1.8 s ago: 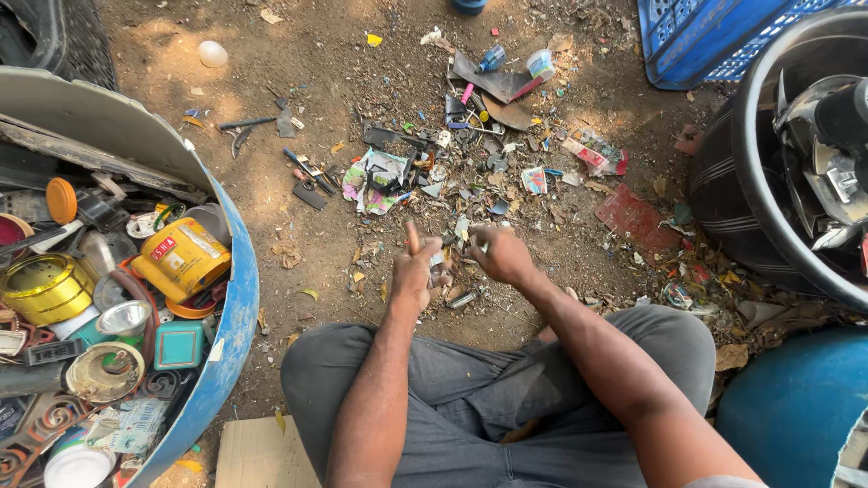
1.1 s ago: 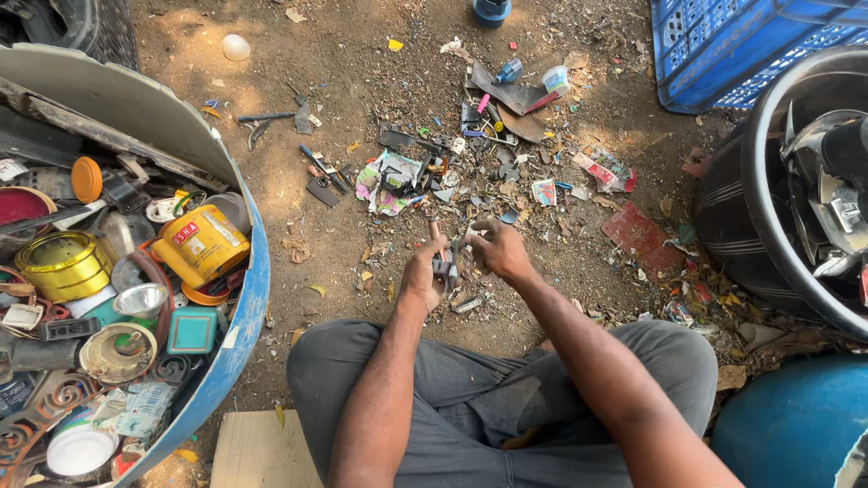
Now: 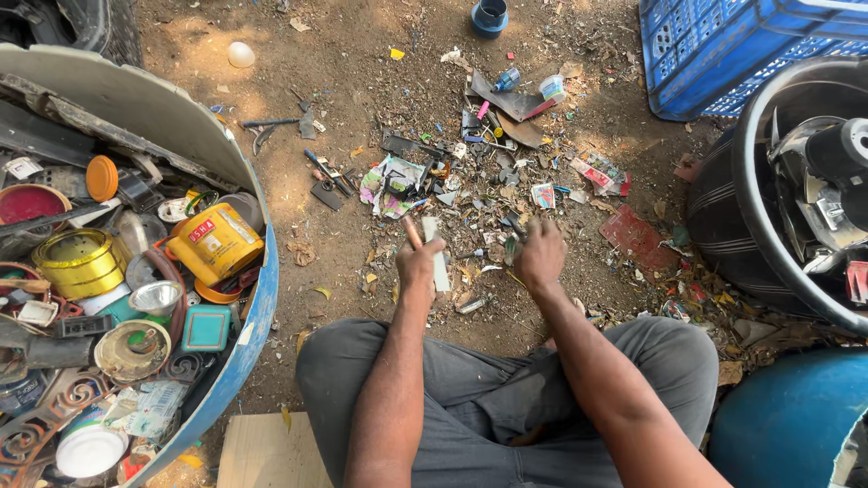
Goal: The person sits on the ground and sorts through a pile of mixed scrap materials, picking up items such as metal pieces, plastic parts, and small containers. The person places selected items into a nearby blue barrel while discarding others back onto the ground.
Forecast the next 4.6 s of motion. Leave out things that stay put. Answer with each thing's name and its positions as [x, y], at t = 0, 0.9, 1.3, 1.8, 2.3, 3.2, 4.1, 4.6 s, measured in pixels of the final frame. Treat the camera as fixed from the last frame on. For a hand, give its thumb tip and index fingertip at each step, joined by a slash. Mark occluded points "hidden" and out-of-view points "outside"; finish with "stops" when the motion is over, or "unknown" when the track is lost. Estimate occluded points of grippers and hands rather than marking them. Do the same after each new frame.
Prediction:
orange-handled tool: [412, 233] [427, 229] [401, 233] [452, 260] [386, 257] hidden hidden hidden
long whitish plastic strip: [437, 253] [448, 257] [431, 267] [479, 281] [511, 266] [560, 273] [771, 225] hidden
left hand: [442, 242]/[432, 234] [429, 228]/[441, 232] [428, 238]/[424, 225] [475, 280]/[473, 270] [416, 276]/[411, 259] [432, 262]/[420, 246] [450, 255]/[446, 256] [456, 260]/[446, 257]
right hand: [518, 239]/[529, 222] [469, 242]/[472, 234] [488, 269]/[489, 253] [489, 239]/[480, 250] [542, 228]/[522, 229] [568, 274]/[562, 264] [767, 232]/[760, 218] [555, 210]/[549, 197]

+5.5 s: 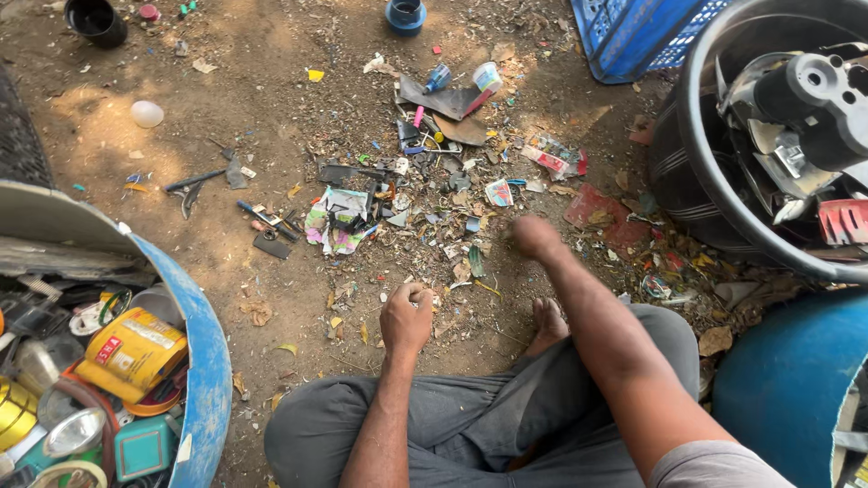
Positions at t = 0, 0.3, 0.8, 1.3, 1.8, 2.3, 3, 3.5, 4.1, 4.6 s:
left hand: [425, 293]/[420, 291] [430, 292]/[425, 292] [415, 299]/[412, 285] [381, 289]/[385, 280] [383, 271]/[394, 271] [380, 274]/[384, 276] [380, 274]/[382, 275] [390, 273]/[392, 270] [401, 275]/[403, 274] [396, 271]/[409, 279]
right hand: [512, 237]/[514, 237] [481, 248]/[479, 237] [461, 248]/[457, 231] [452, 266]/[449, 255] [432, 280]/[431, 268] [411, 279]/[411, 259] [451, 301]/[449, 284] [479, 267]/[481, 262] [443, 275]/[447, 267] [466, 247]/[467, 241]

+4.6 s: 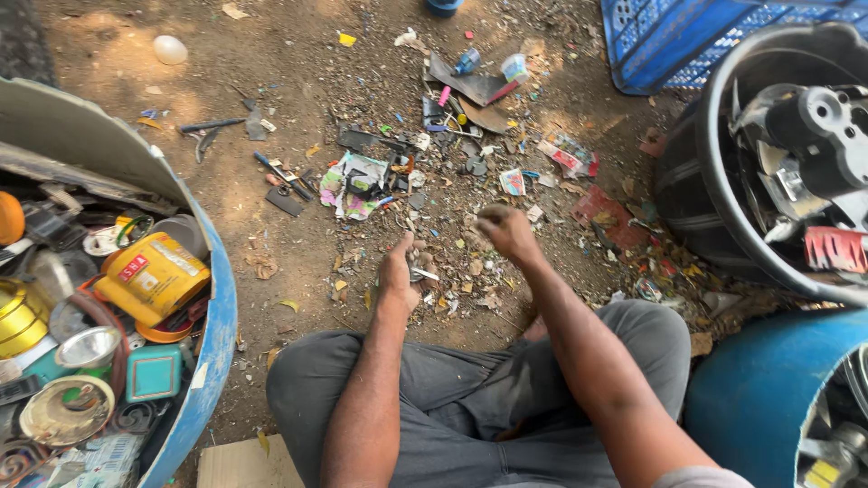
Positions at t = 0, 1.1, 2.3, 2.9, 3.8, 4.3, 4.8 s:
handful of small white and dark scraps: [422, 275] [421, 262] [431, 269] [435, 268] [416, 260] [368, 260] [336, 278]
dark grey round plastic pieces: [476, 165] [476, 165] [476, 165] [500, 183] [524, 211] [748, 375] hidden
left hand: [410, 237]/[422, 246] [411, 236]/[413, 234] [430, 254]/[429, 251] [432, 253]/[433, 250] [409, 246]/[408, 240] [366, 251]/[358, 238] [329, 270]/[328, 259]
right hand: [479, 224]/[479, 219] [461, 211]/[460, 217] [482, 207]/[481, 207] [512, 168]/[506, 169] [524, 190]/[518, 196] [767, 358]/[735, 339] outside

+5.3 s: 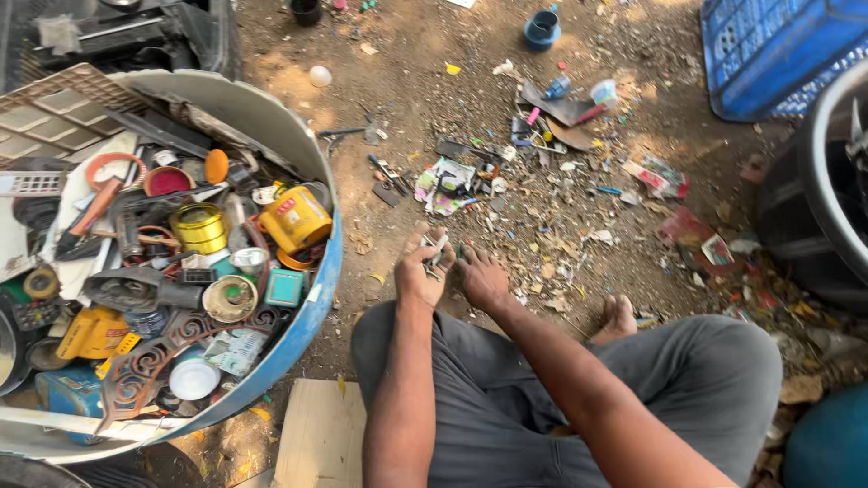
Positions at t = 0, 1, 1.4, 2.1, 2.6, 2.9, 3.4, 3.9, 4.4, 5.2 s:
curved red and grey plastic piece: [562, 110] [562, 110] [562, 110] [562, 110] [562, 110] [562, 110] [579, 105] [554, 193] [539, 196] [560, 241]
small blue bottle: [557, 87] [557, 87] [557, 87] [557, 87] [557, 87] [557, 87] [561, 84] [538, 167] [437, 207] [480, 231]
pink, green and white wrapper: [446, 186] [446, 186] [446, 186] [453, 190] [488, 254] stops
handful of small white and dark scraps: [435, 252] [355, 239] hidden hidden hidden hidden hidden hidden hidden hidden
flat brown shard: [570, 136] [570, 136] [570, 136] [570, 136] [570, 136] [570, 136] [570, 136] [558, 201] hidden hidden
left hand: [432, 247]/[424, 223] [363, 244]/[338, 217] [219, 216]/[160, 196] [442, 174]/[414, 152] [360, 114]/[336, 116] [510, 148]/[497, 143] [578, 90]/[552, 67] [545, 175]/[538, 154] [458, 205]/[437, 194] [491, 230]/[489, 227]
right hand: [456, 277]/[456, 256] [582, 293]/[590, 273] [562, 289]/[562, 263] [556, 246]/[579, 224] [564, 245]/[587, 221] [565, 244]/[588, 220] [559, 241]/[583, 220] [554, 244]/[577, 223] [569, 234]/[582, 219] [574, 246]/[573, 235]

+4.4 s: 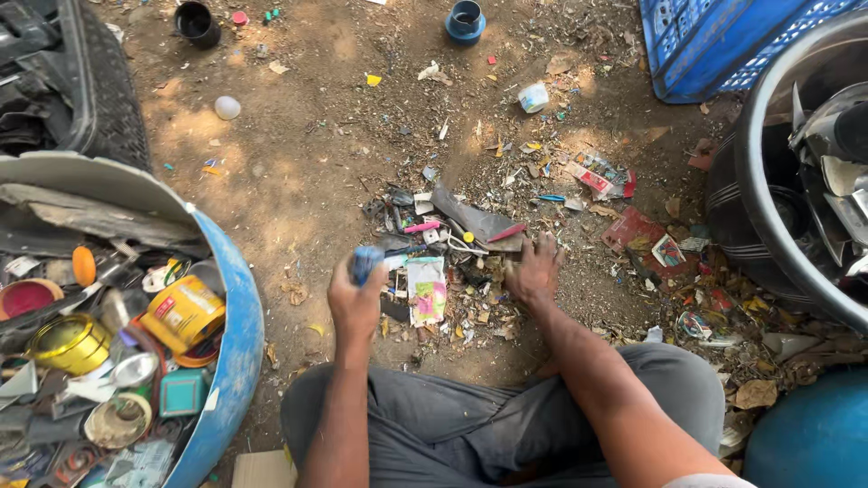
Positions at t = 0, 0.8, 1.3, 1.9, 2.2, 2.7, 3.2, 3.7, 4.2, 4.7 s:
curved red and grey plastic piece: [480, 224] [504, 276] [865, 130] [823, 94] [744, 148] hidden hidden hidden hidden hidden
small blue bottle: [365, 264] [419, 277] [420, 281] [416, 287] [413, 286] [419, 280] [421, 278] [449, 321] [445, 370] [445, 370]
dark tube with yellow cap: [462, 233] [462, 233] [462, 233] [462, 233] [462, 233] [462, 233] [503, 258] [530, 250] stops
looped white cord: [464, 245] [464, 245] [464, 245] [464, 245] [464, 245] [464, 245] [464, 245] [464, 245] [478, 291] [432, 279]
left hand: [383, 265]/[362, 253] [428, 278]/[428, 273] [433, 282]/[429, 275] [428, 288]/[421, 282] [422, 284]/[416, 279] [433, 285]/[418, 275] [437, 281]/[419, 270] [443, 327]/[442, 309] [457, 293]/[447, 290] [424, 272]/[441, 263]
right hand: [515, 260]/[527, 242] [517, 283]/[515, 270] outside [809, 163]/[856, 140] [762, 152]/[788, 136] [500, 263]/[504, 241] [511, 276]/[514, 277] [485, 307]/[492, 266] [502, 274]/[500, 264] [508, 277]/[508, 267]

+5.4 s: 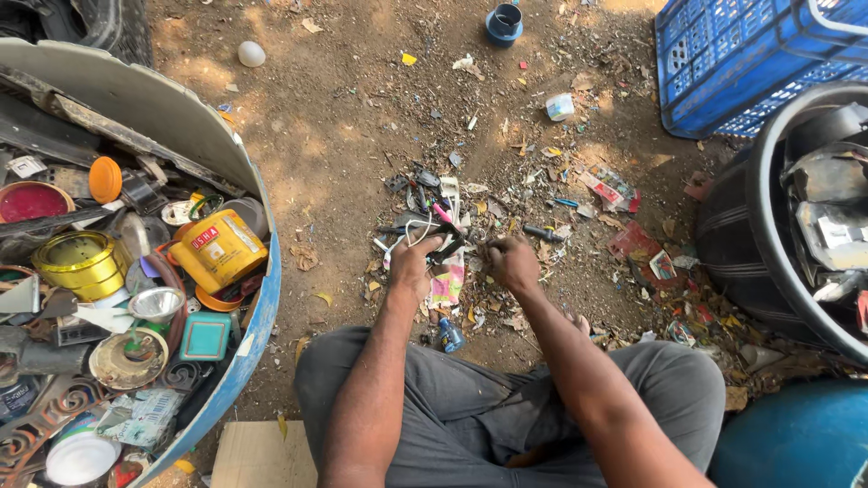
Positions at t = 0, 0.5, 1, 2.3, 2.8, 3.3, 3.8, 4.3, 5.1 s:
small blue bottle: [448, 335] [448, 335] [448, 335] [448, 335] [448, 335] [448, 335] [448, 335] [448, 335] [418, 279]
looped white cord: [425, 228] [423, 218] [422, 215] [427, 219] [425, 219] [425, 218] [421, 221] [387, 217] [437, 242]
small round white cap: hidden hidden hidden hidden hidden [502, 262] [438, 312] [300, 421] hidden
bunch of black plastic parts: [449, 244] [438, 245] [435, 244] [440, 248] [437, 249] [438, 248] [435, 252] [408, 246] [444, 277]
left hand: [437, 239]/[438, 226] [416, 227]/[424, 225] [426, 227]/[425, 219] [434, 232]/[431, 222] [434, 232]/[431, 223] [432, 233]/[429, 223] [430, 236]/[426, 227] [385, 235]/[396, 241] [402, 245]/[425, 248]
right hand: [487, 249]/[490, 249] [475, 230]/[476, 228] [521, 259]/[517, 249] [529, 257]/[524, 254] [473, 275]/[479, 262] [511, 266]/[510, 252] [512, 292]/[512, 262] [408, 382]/[372, 345] [479, 261]/[488, 246]

